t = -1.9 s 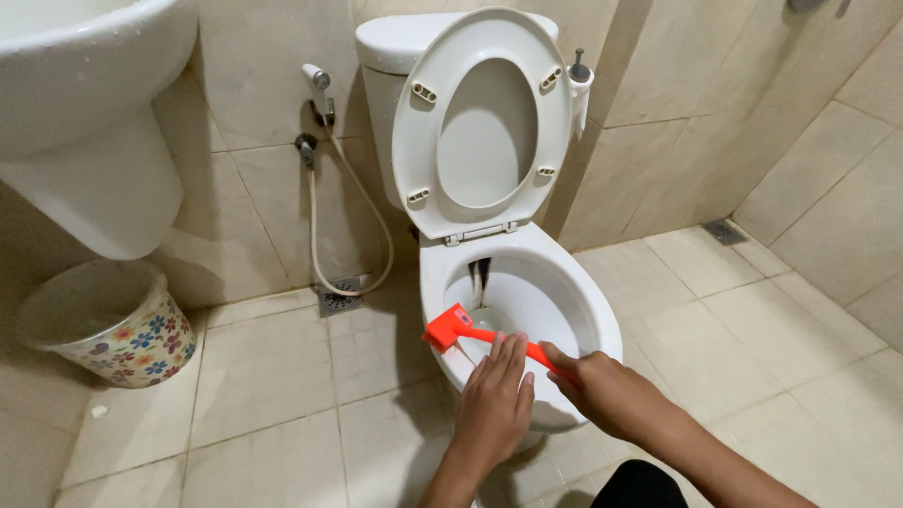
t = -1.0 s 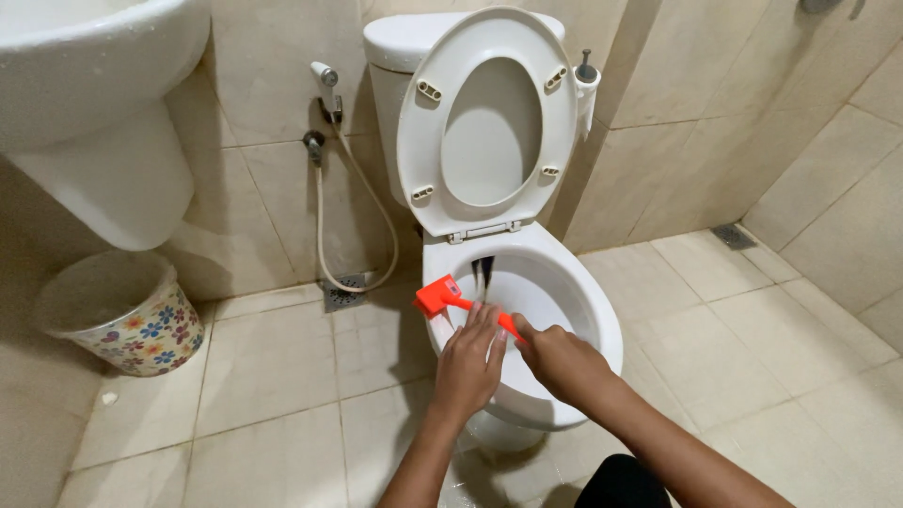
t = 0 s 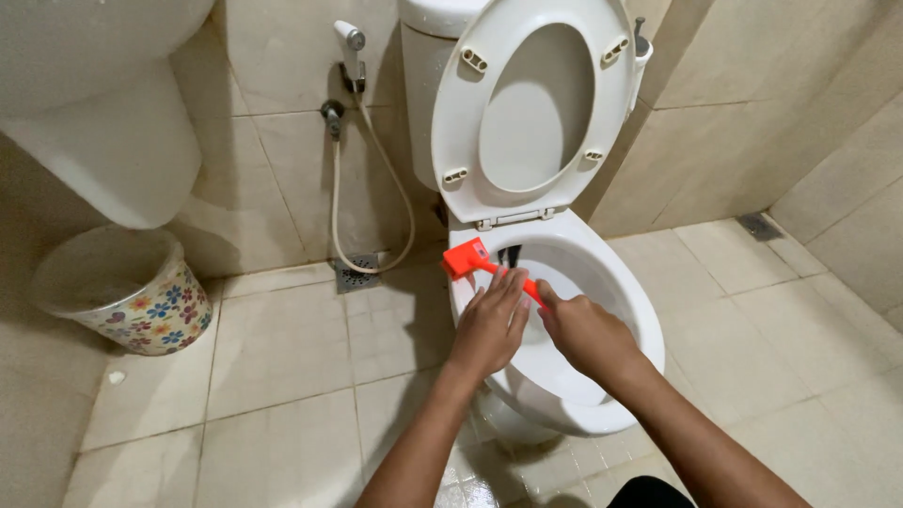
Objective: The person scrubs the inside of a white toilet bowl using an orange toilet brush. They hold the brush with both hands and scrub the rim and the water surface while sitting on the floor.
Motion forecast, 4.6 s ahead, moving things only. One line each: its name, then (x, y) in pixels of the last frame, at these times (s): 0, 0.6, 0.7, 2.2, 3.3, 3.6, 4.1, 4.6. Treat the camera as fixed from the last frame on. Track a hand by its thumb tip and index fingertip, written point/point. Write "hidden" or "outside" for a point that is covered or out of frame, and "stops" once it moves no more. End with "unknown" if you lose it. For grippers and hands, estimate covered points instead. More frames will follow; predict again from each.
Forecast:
orange toilet brush: (499, 271) (495, 280) (505, 300) (686, 478) outside (751, 480) (757, 490) (757, 477)
left hand: (526, 305)/(523, 272) (503, 314)/(512, 280) (519, 337)/(530, 302) outside outside outside outside outside/(784, 494)
right hand: (544, 314)/(542, 288) (533, 309)/(529, 295) (550, 329)/(543, 329) outside outside outside outside outside

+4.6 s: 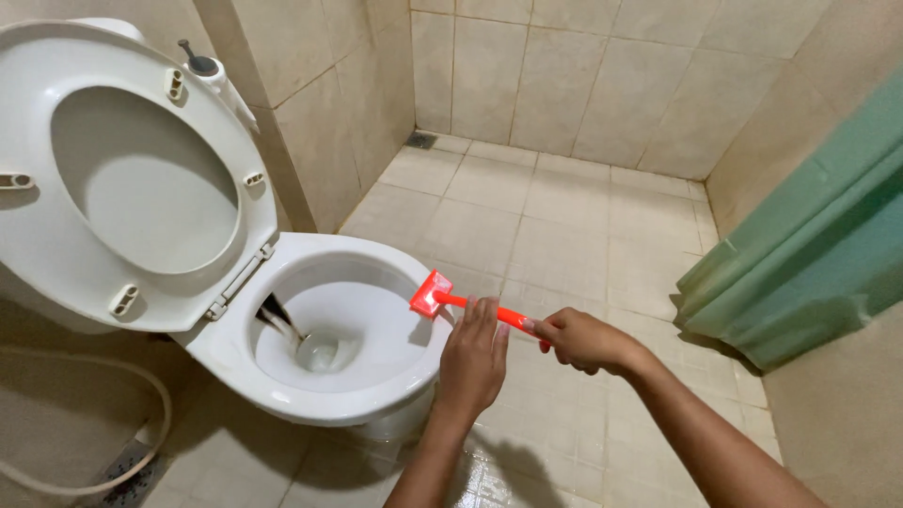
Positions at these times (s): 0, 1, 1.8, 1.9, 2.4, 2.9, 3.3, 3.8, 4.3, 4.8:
orange toilet brush: (476, 305) (469, 296) (461, 357) (446, 363) (372, 388) (339, 388) (321, 388) (364, 382) (426, 368) (331, 391)
left hand: (505, 327)/(492, 299) (494, 315)/(484, 292) (510, 378)/(489, 342) (498, 383)/(475, 347) (422, 403)/(397, 369) (393, 405)/(368, 371) (367, 401)/(349, 370) (419, 401)/(391, 366) (485, 389)/(454, 350) (384, 406)/(358, 375)
right hand: (525, 325)/(550, 356) (515, 310)/(545, 341) (534, 346)/(580, 370) (521, 351)/(566, 375) (443, 369)/(486, 391) (415, 376)/(455, 400) (393, 372)/(436, 392) (444, 367)/(483, 388) (508, 347)/(551, 366) (405, 382)/(451, 397)

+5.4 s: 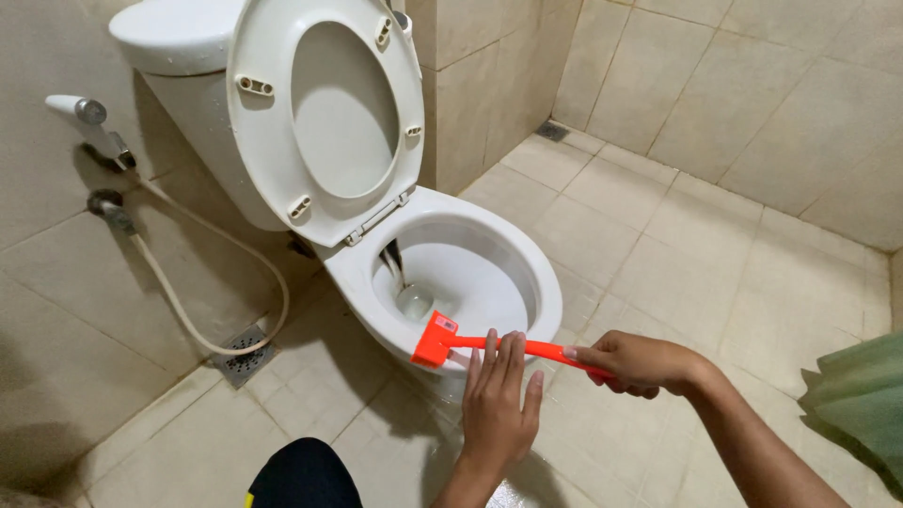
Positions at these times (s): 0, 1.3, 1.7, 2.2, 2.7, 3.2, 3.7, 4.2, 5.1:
orange toilet brush: (488, 343) (635, 314) (634, 326) (641, 323) (633, 318) (624, 303) (600, 277) (569, 244) (547, 260)
left hand: (540, 377)/(519, 334) (685, 354)/(666, 312) (688, 367)/(663, 320) (693, 366)/(668, 321) (678, 356)/(655, 317) (662, 335)/(644, 302) (635, 305)/(618, 277) (604, 264)/(588, 249) (600, 264)/(569, 255)
right hand: (566, 351)/(613, 379) (717, 343)/(756, 388) (720, 350)/(758, 396) (716, 352)/(754, 401) (705, 350)/(732, 400) (683, 337)/(704, 384) (654, 307)/(676, 351) (621, 268)/(644, 304) (610, 260)/(632, 288)

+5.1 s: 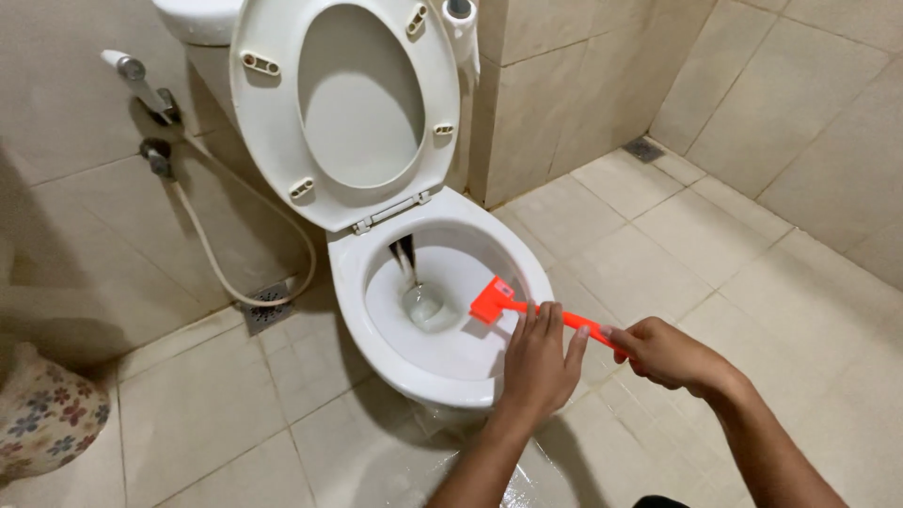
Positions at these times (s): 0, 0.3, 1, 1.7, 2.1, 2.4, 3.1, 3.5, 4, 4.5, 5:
orange toilet brush: (533, 309) (517, 356) (497, 382) (502, 382) (495, 377) (472, 378) (468, 367) (447, 358) (499, 373) (432, 346) (443, 354)
left hand: (585, 331)/(559, 310) (561, 363)/(531, 343) (555, 390)/(526, 383) (558, 403)/(525, 378) (555, 402)/(521, 382) (530, 387)/(499, 378) (513, 374)/(496, 376) (487, 358)/(475, 367) (556, 380)/(527, 363) (477, 339)/(458, 359) (490, 352)/(474, 368)
right hand: (604, 329)/(624, 367) (588, 356)/(589, 366) (580, 394)/(563, 379) (581, 409)/(562, 380) (573, 406)/(557, 379) (544, 404)/(530, 377) (539, 390)/(528, 370) (505, 382)/(502, 369) (575, 393)/(563, 373) (482, 365)/(485, 366) (500, 369)/(504, 365)

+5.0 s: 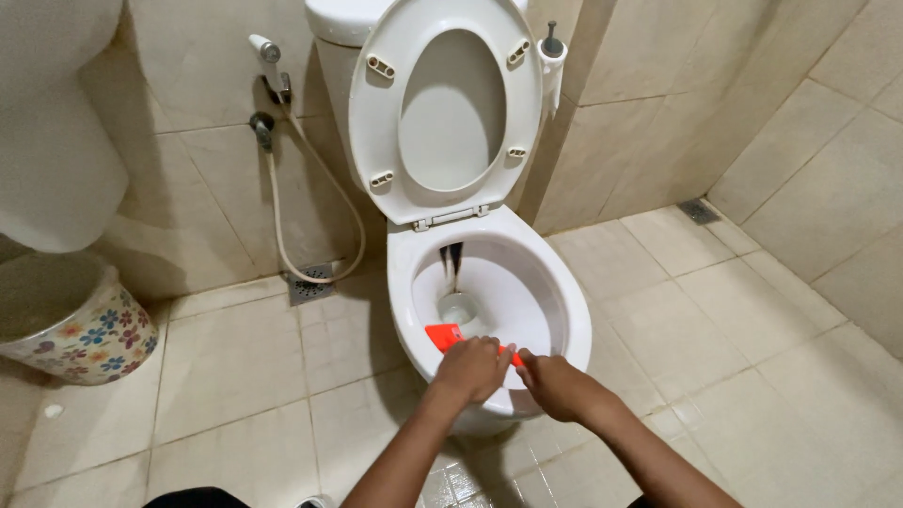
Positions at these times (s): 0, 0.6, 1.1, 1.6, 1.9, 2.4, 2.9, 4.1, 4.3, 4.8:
orange toilet brush: (468, 343) (494, 355) (470, 330) (492, 335) (485, 338) (495, 336) (532, 347) (527, 338) (504, 330) (528, 338)
left hand: (513, 349)/(493, 363) (528, 359)/(514, 370) (502, 332)/(491, 338) (523, 344)/(511, 348) (516, 343)/(501, 349) (516, 349)/(508, 345) (545, 366)/(543, 339) (549, 362)/(545, 344) (524, 352)/(516, 334) (551, 356)/(541, 334)
right hand: (519, 367)/(522, 366) (551, 376)/(548, 364) (515, 349)/(523, 356) (538, 358)/(542, 352) (531, 360)/(540, 361) (533, 362)/(542, 356) (583, 369)/(573, 353) (574, 373)/(558, 345) (548, 364)/(531, 335) (581, 367)/(557, 338)

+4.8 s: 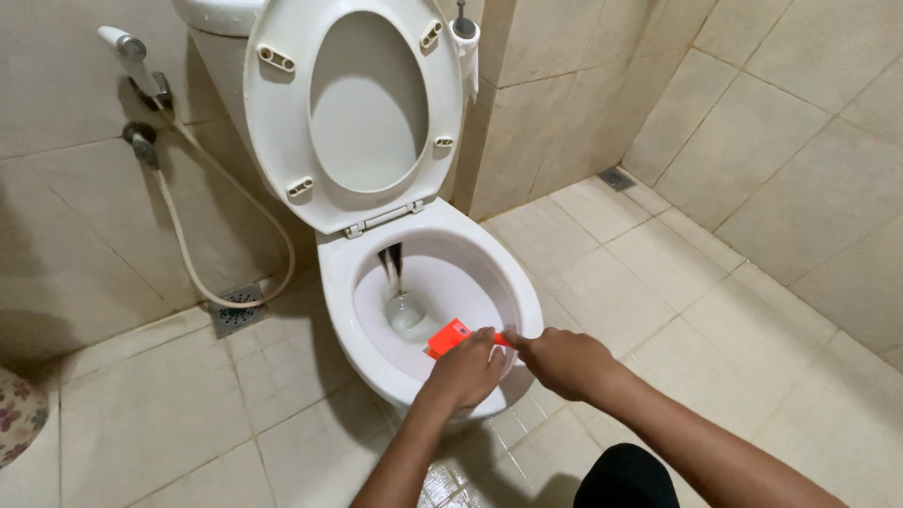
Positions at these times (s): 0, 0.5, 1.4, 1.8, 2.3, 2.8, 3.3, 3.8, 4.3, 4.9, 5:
orange toilet brush: (477, 337) (479, 339) (511, 343) (514, 347) (492, 326) (467, 328) (488, 329) (486, 310) (481, 296) stops
left hand: (502, 351)/(489, 329) (478, 348)/(480, 338) (522, 359)/(525, 333) (530, 370)/(531, 340) (506, 351)/(495, 316) (488, 347)/(474, 332) (513, 355)/(501, 320) (501, 335)/(483, 305) (501, 336)/(481, 298) (491, 342)/(483, 300) (490, 346)/(484, 302)
right hand: (532, 357)/(505, 332) (523, 354)/(508, 333) (563, 351)/(567, 359) (573, 351)/(597, 384) (538, 326)/(566, 354) (505, 327)/(535, 350) (532, 328)/(568, 355) (512, 322)/(540, 343) (510, 321)/(534, 333) (506, 326)/(533, 344) (506, 326)/(531, 346)

